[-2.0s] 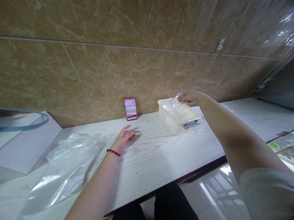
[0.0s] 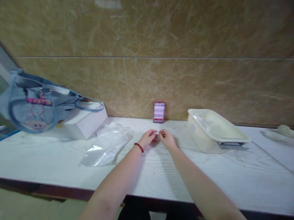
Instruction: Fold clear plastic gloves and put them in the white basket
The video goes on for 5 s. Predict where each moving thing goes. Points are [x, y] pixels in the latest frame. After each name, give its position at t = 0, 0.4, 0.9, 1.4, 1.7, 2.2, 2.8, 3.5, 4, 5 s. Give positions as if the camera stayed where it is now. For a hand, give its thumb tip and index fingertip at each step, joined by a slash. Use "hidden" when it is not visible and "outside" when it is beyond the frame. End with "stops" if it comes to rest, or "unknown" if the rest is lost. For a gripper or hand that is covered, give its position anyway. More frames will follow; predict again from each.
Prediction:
clear plastic glove: [109, 142] [109, 142] [109, 142] [110, 143] [111, 143] [109, 142] [112, 141] [111, 144] [108, 143] [91, 127]
left hand: [157, 135]/[157, 133] [142, 135]/[142, 130] [94, 173]/[101, 157] [97, 167]/[102, 162] [96, 161]/[97, 161] [94, 154]/[91, 154] [98, 148]/[97, 144] [104, 158]/[99, 158] [95, 157]/[91, 157] [74, 116]/[74, 117]
right hand: [160, 134]/[159, 134] [158, 134]/[157, 134] [158, 135]/[157, 134] [157, 135]/[156, 135] [158, 135]/[157, 135] [157, 134]/[157, 134] [156, 136]/[155, 136] [118, 158]/[115, 151] [113, 168]/[111, 160] [112, 168]/[111, 163]

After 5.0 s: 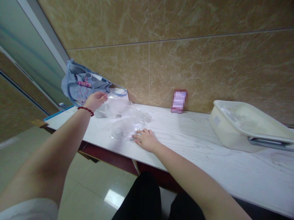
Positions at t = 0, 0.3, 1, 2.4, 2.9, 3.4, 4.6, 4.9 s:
clear plastic glove: [119, 108] [122, 96] [162, 107] [177, 137] [174, 138] [169, 132] [167, 130] [167, 130]
left hand: [108, 96]/[107, 97] [119, 79]/[118, 80] [170, 100]/[170, 97] [167, 142]/[167, 143] [161, 137]/[160, 137] [158, 124]/[159, 120] [155, 121]/[154, 123] [160, 119]/[159, 119]
right hand: [135, 141]/[133, 137] [136, 141]/[135, 135] [170, 104]/[176, 96] [187, 144]/[184, 142] [196, 148]/[187, 142] [180, 133]/[171, 130] [167, 135]/[164, 130] [168, 134]/[165, 130]

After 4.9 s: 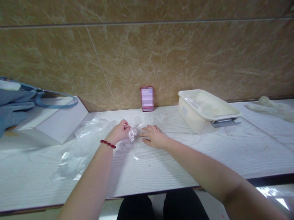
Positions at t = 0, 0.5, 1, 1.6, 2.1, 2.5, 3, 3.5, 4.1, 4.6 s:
left hand: [130, 126]/[129, 126] [130, 132]/[132, 129] [133, 133]/[136, 122] [140, 132]/[139, 118] [143, 135]/[143, 120] [141, 130]/[141, 122] [133, 134]/[137, 130] [137, 140]/[138, 132] [135, 145]/[136, 132] [137, 141]/[137, 129]
right hand: [143, 141]/[139, 137] [140, 148]/[135, 138] [140, 150]/[135, 142] [145, 132]/[143, 122] [146, 133]/[142, 122] [148, 131]/[143, 129] [150, 130]/[147, 132] [151, 130]/[147, 133] [160, 131]/[152, 133] [152, 131]/[149, 129]

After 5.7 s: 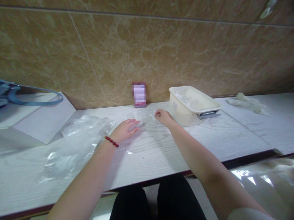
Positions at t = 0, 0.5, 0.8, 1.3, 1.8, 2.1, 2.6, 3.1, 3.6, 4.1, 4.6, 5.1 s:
left hand: [139, 129]/[140, 122] [151, 116]/[148, 113] [153, 116]/[152, 116] [148, 114]/[147, 114] [142, 119]/[143, 114] [143, 118]/[144, 114] [143, 119]/[144, 116] [142, 120]/[143, 118] [137, 116]/[137, 115] [148, 129]/[146, 122] [125, 156]/[130, 149] [152, 131]/[150, 122]
right hand: [155, 116]/[155, 115] [154, 119]/[152, 111] [153, 121]/[150, 112] [154, 123]/[151, 116] [155, 120]/[152, 119] [153, 118]/[151, 117] [155, 123]/[152, 121] [154, 125]/[152, 122] [155, 126]/[152, 121] [155, 127]/[152, 121] [155, 124]/[152, 120] [153, 126]/[150, 122]

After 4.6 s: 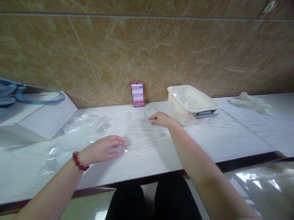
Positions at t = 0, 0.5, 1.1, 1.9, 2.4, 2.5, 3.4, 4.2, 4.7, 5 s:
clear plastic glove: [142, 129] [141, 130] [142, 129] [142, 129] [140, 131] [140, 131] [139, 124] [139, 116] stops
left hand: [120, 153]/[125, 147] [148, 130]/[147, 122] [142, 127]/[144, 123] [130, 132]/[132, 129] [121, 155]/[129, 148] [123, 156]/[130, 147] [128, 133]/[129, 132] [130, 116]/[130, 111] [129, 118]/[130, 114] [127, 117]/[126, 113]
right hand: [151, 124]/[149, 119] [150, 125]/[147, 121] [153, 126]/[150, 120] [162, 140]/[159, 136] [157, 146]/[154, 146] [156, 144]/[154, 143] [151, 129]/[147, 125] [149, 115]/[148, 114] [148, 116]/[149, 105] [148, 116]/[147, 110]

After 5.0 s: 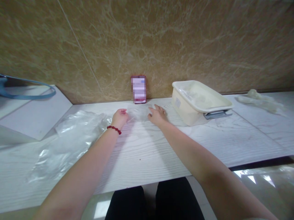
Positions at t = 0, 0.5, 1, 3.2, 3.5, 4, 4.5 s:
left hand: [127, 115]/[127, 110] [136, 117]/[136, 111] [135, 118]/[129, 112] [120, 109]/[121, 107] [126, 117]/[126, 115] [127, 115]/[128, 114] [132, 116]/[132, 110]
right hand: [150, 114]/[149, 107] [149, 115]/[148, 110] [150, 113]/[154, 108] [154, 118]/[152, 118] [146, 119]/[144, 114] [145, 122]/[143, 117] [145, 122]/[142, 117]

